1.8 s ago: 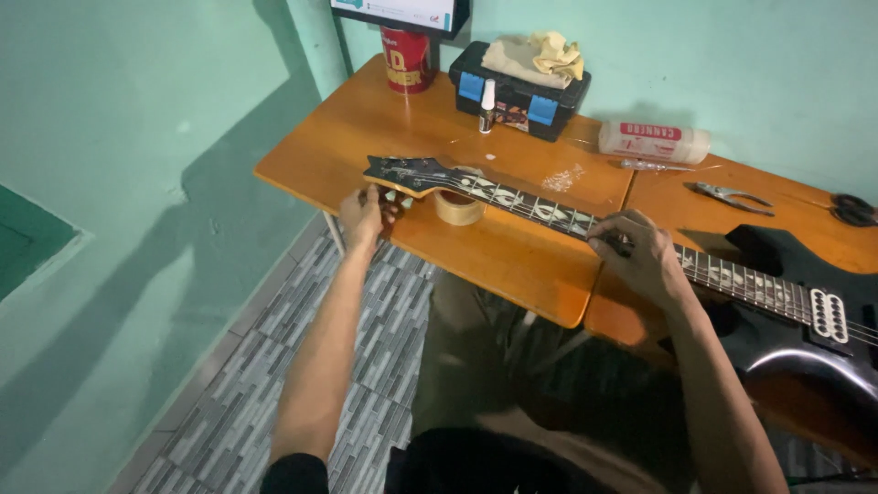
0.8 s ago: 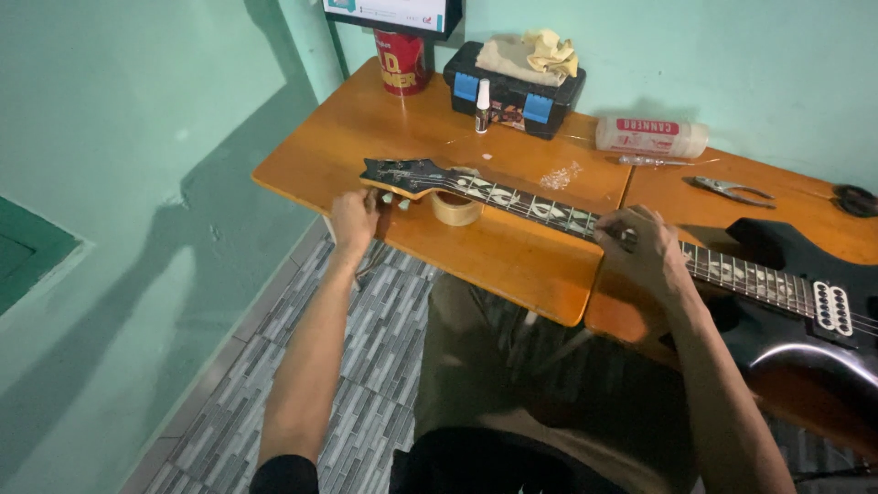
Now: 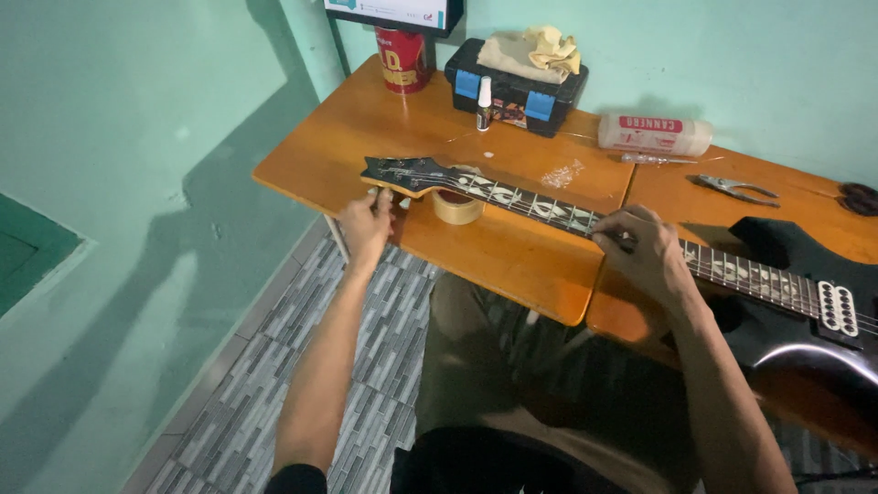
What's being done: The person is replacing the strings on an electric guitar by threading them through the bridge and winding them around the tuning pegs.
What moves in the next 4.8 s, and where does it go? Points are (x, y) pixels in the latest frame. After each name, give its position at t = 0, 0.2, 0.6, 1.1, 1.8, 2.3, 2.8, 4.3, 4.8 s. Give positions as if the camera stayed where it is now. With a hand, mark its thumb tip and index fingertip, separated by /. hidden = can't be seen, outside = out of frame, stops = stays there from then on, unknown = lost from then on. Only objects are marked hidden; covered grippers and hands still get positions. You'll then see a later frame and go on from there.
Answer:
left hand: (388, 195)/(393, 214) (385, 197)/(389, 210) (384, 192)/(397, 206) (383, 191)/(394, 205) (403, 193)/(412, 203) (403, 193)/(412, 202) (400, 192)/(414, 203) (487, 209)/(486, 190) (487, 209)/(489, 190)

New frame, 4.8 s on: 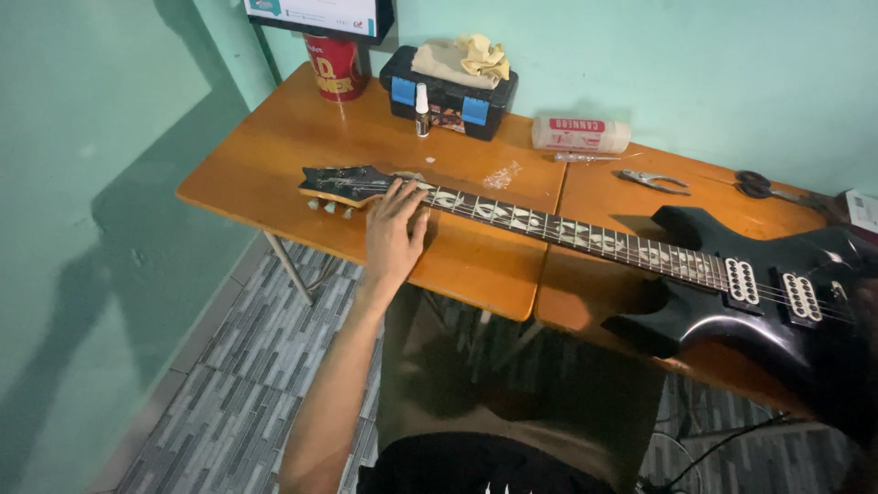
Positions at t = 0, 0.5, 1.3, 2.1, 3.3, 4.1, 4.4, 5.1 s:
thin metal guitar string: hidden hidden (459, 163) (371, 182) (334, 173) stops
left hand: (427, 214)/(428, 194) (427, 214)/(427, 190) (347, 104)/(371, 95) (299, 150)/(312, 153) (299, 161)/(303, 144) stops

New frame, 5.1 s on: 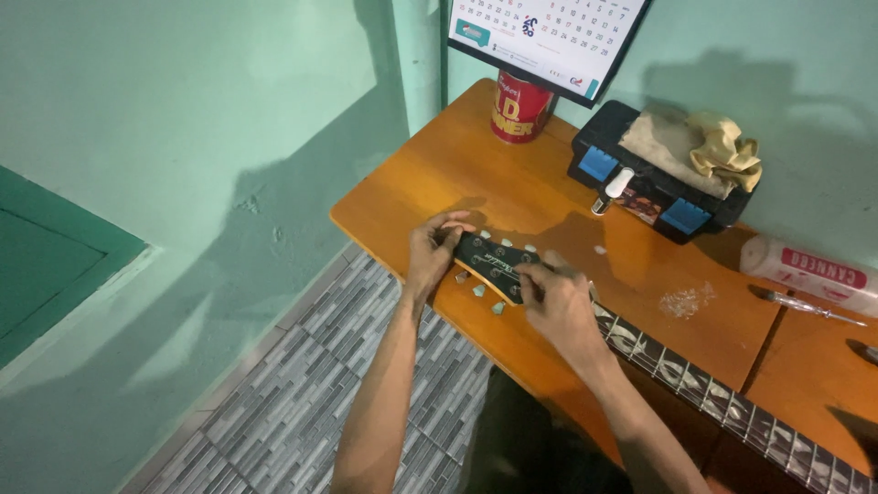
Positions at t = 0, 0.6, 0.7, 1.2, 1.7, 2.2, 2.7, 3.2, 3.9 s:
thin metal guitar string: (498, 262) (495, 257) (496, 258) (495, 255) (505, 260) (561, 292) (558, 291) (550, 287) (551, 292)
left hand: (462, 233)/(474, 213) (471, 236)/(476, 217) (477, 234)/(480, 215) (476, 237)/(481, 232) (470, 230)/(472, 240) (457, 232)/(461, 235) (459, 231)/(465, 235) (465, 244)/(480, 227) (462, 247)/(475, 232)
right hand: (524, 280)/(514, 275) (509, 275)/(505, 274) (509, 272)/(504, 275) (506, 274)/(501, 268) (516, 272)/(510, 265) (601, 317)/(592, 312) (581, 303)/(575, 293) (505, 221)/(495, 219) (613, 307)/(564, 265)

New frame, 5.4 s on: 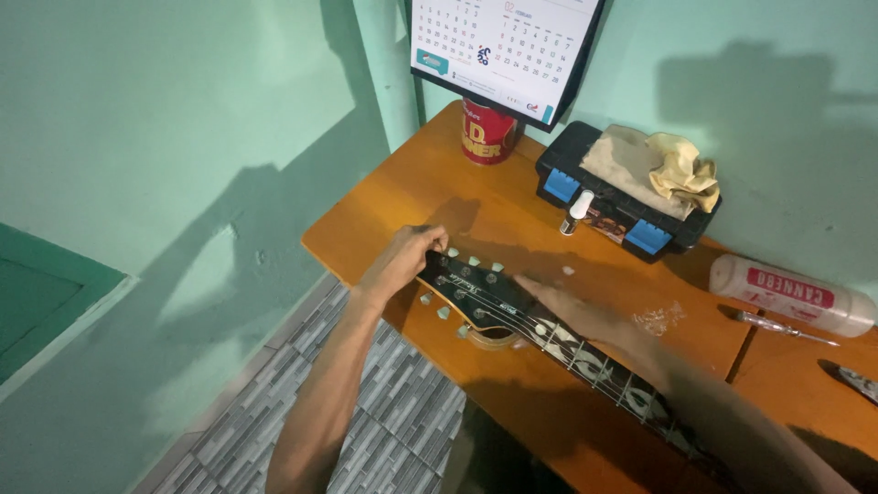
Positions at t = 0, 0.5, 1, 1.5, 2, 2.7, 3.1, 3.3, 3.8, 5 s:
right hand: (536, 302)/(510, 282) (460, 250)/(453, 243) (457, 257)/(449, 241) (455, 241)/(463, 252) (456, 252)/(451, 247) (458, 257)/(451, 251) (459, 243)/(461, 245) (449, 258)/(458, 260) (460, 251)/(458, 251) (454, 255)/(450, 246)

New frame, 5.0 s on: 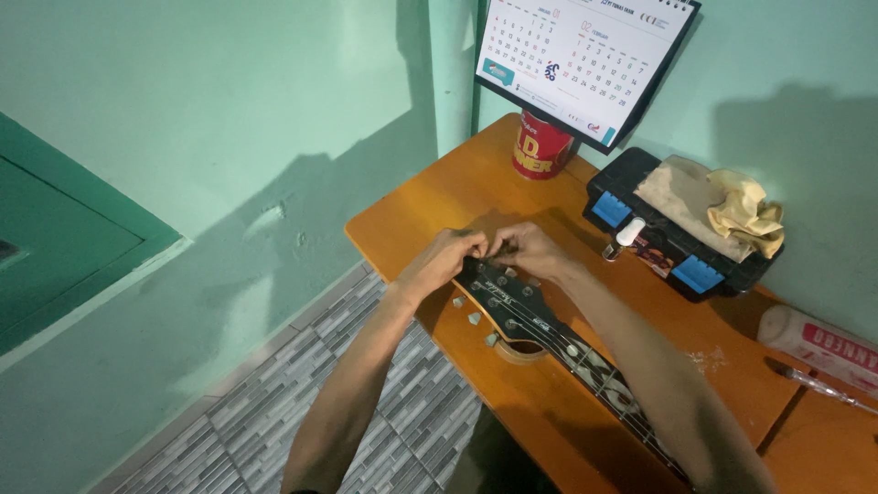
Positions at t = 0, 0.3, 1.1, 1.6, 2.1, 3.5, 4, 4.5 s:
left hand: (471, 269)/(485, 260) (475, 267)/(487, 256) (473, 267)/(488, 261) (474, 261)/(488, 249) (472, 260)/(487, 255) (475, 261)/(492, 252) (473, 262)/(493, 250) (485, 281)/(489, 261)
right hand: (489, 265)/(487, 256) (493, 252)/(500, 266) (493, 255)/(502, 270) (484, 261)/(500, 272) (487, 264)/(494, 279) (488, 264)/(500, 276) (491, 254)/(505, 266) (492, 259)/(508, 269)

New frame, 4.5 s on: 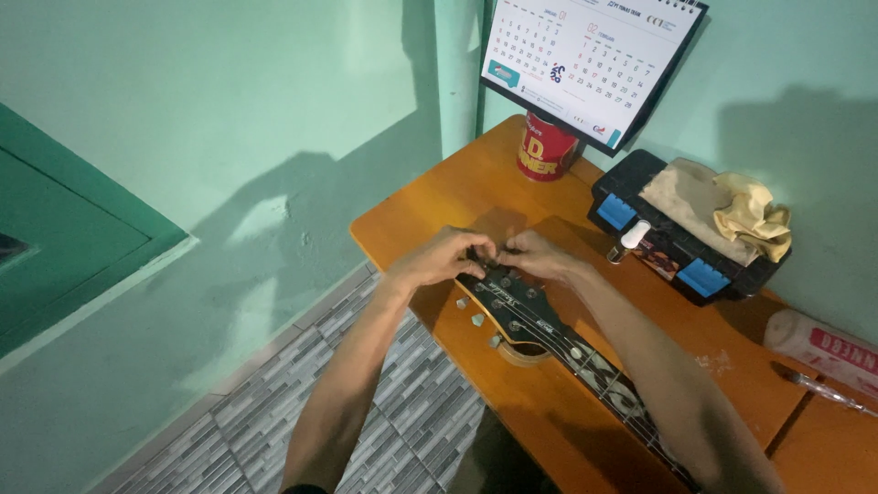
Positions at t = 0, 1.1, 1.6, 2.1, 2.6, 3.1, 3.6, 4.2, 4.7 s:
right hand: (496, 260)/(512, 269) (489, 260)/(511, 279) (493, 266)/(502, 271) (495, 259)/(514, 274) (499, 271)/(495, 263) (509, 246)/(505, 246) (495, 267)/(496, 257) (493, 261)/(514, 272) (496, 269)/(497, 258)

